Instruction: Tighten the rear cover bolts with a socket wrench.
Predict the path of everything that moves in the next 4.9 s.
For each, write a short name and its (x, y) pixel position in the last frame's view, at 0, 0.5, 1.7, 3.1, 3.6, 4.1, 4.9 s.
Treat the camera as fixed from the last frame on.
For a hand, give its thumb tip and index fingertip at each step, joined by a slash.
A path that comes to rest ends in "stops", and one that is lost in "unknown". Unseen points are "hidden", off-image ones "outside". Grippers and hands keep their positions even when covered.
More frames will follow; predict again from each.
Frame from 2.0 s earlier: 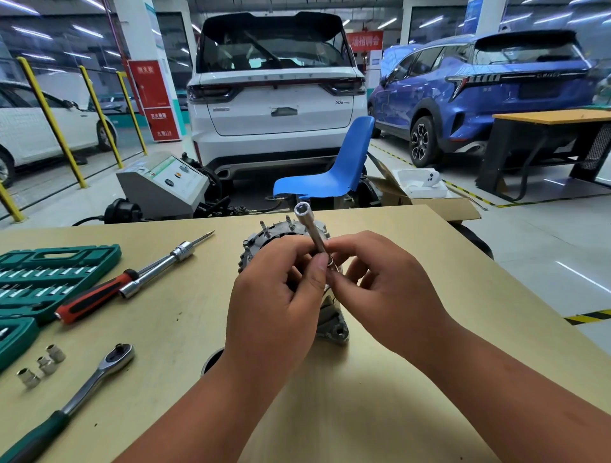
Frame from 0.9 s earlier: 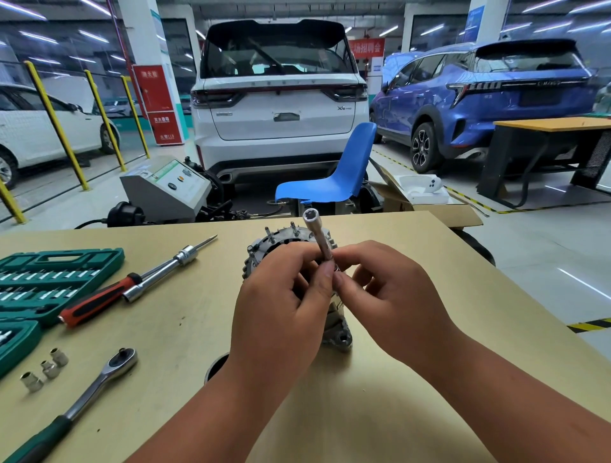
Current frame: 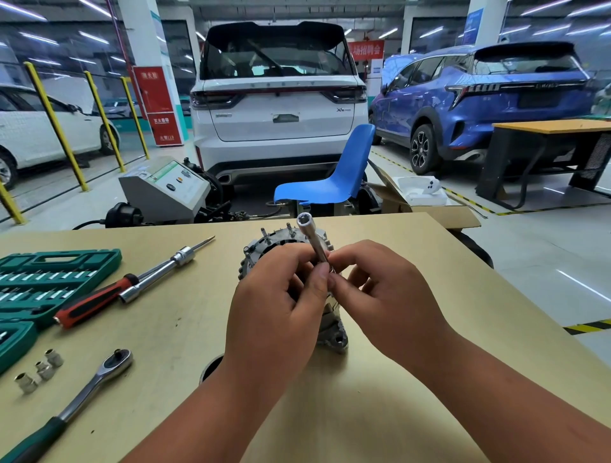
chrome socket extension bar: (318, 247) (317, 248) (316, 246) (314, 242) (316, 239) (310, 245) (311, 257)
right hand: (327, 275)/(322, 263) (325, 278)/(318, 259) (326, 278)/(319, 259) (330, 281)/(319, 237) (329, 279)/(318, 235) (329, 279)/(320, 236) (324, 281)/(315, 257)

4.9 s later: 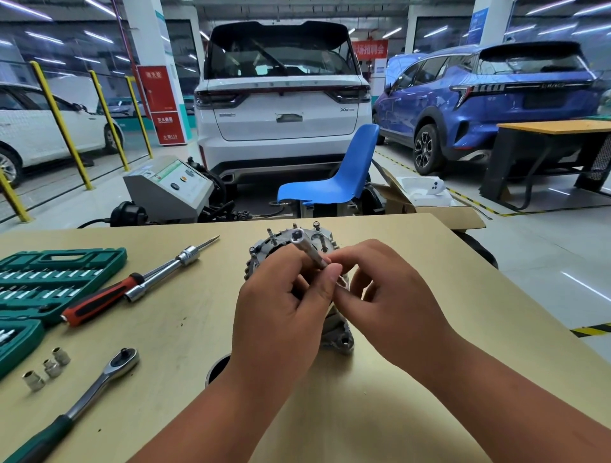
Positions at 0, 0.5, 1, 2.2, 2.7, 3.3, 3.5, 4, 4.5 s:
chrome socket extension bar: (318, 259) (314, 259) (309, 260) (326, 249) (326, 258) (315, 250) (320, 254) (314, 265) (317, 257)
left hand: (334, 264)/(330, 266) (331, 263)/(331, 259) (327, 260)/(330, 258) (329, 265)/(334, 257) (337, 268)/(333, 262) (328, 265)/(335, 250) (334, 265)/(332, 267) (332, 264)/(336, 253) (331, 264)/(331, 264)
right hand: (330, 282)/(322, 259) (329, 286)/(322, 245) (329, 285)/(322, 238) (329, 281)/(326, 249) (331, 280)/(322, 246) (335, 281)/(326, 236) (332, 282)/(327, 230) (329, 287)/(323, 237) (334, 283)/(325, 239)

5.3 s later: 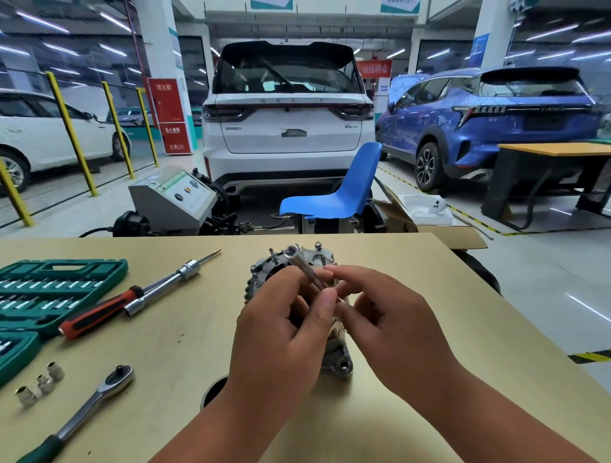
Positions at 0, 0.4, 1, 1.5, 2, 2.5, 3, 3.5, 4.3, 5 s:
chrome socket extension bar: (310, 274) (318, 279) (309, 278) (314, 285) (339, 278) (342, 278) (340, 275) (336, 273) stops
left hand: (329, 291)/(330, 283) (335, 292)/(328, 290) (326, 288)/(331, 273) (334, 289)/(331, 250) (334, 292)/(343, 285) (333, 294)/(339, 284) stops
right hand: (335, 306)/(326, 265) (334, 307)/(327, 266) (330, 307)/(328, 295) (332, 304)/(324, 298) (333, 304)/(326, 296) (333, 304)/(327, 296) (337, 302)/(324, 290) (334, 302)/(329, 295) stops

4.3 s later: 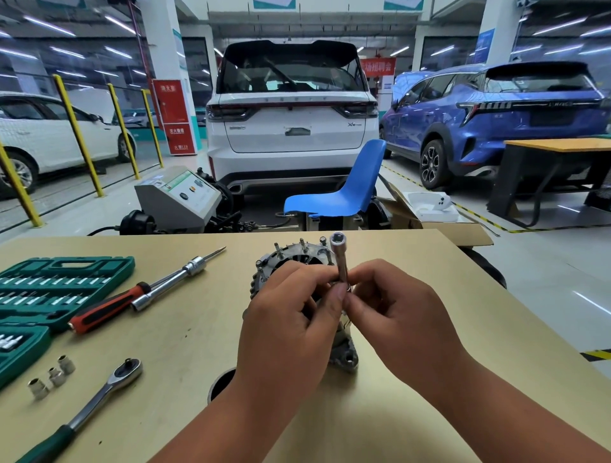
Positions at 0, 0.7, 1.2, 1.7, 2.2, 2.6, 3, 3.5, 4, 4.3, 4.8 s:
right hand: (341, 296)/(339, 286) (340, 297)/(336, 287) (341, 295)/(330, 275) (340, 298)/(336, 292) (340, 298)/(338, 290) (339, 295)/(339, 287) (339, 297)/(341, 295) (342, 298)/(333, 286) (342, 297)/(330, 280) stops

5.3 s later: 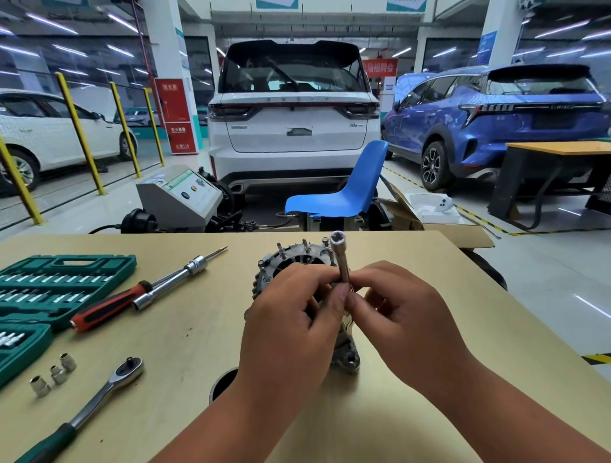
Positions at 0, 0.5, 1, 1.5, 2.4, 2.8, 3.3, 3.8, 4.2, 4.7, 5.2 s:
chrome socket extension bar: (343, 265) (345, 267) (342, 269) (346, 271) (326, 286) (334, 283) (348, 277) (347, 278) (344, 273) (333, 284) (334, 279)
left hand: (339, 286)/(348, 276) (343, 287)/(350, 278) (342, 287)/(349, 276) (343, 288)/(350, 279) (345, 288)/(351, 272) (350, 290)/(347, 275) (352, 291)/(356, 283) (353, 291)/(357, 283) (348, 288)/(351, 277) (346, 285)/(351, 282) (343, 281)/(350, 271)
right hand: (346, 295)/(335, 281) (346, 295)/(342, 286) (348, 294)/(335, 281) (343, 296)/(345, 289) (344, 296)/(335, 287) (342, 296)/(339, 291) (345, 297)/(353, 292) (342, 297)/(342, 292) (340, 297)/(353, 298) (341, 300)/(332, 289) (337, 297)/(330, 290)

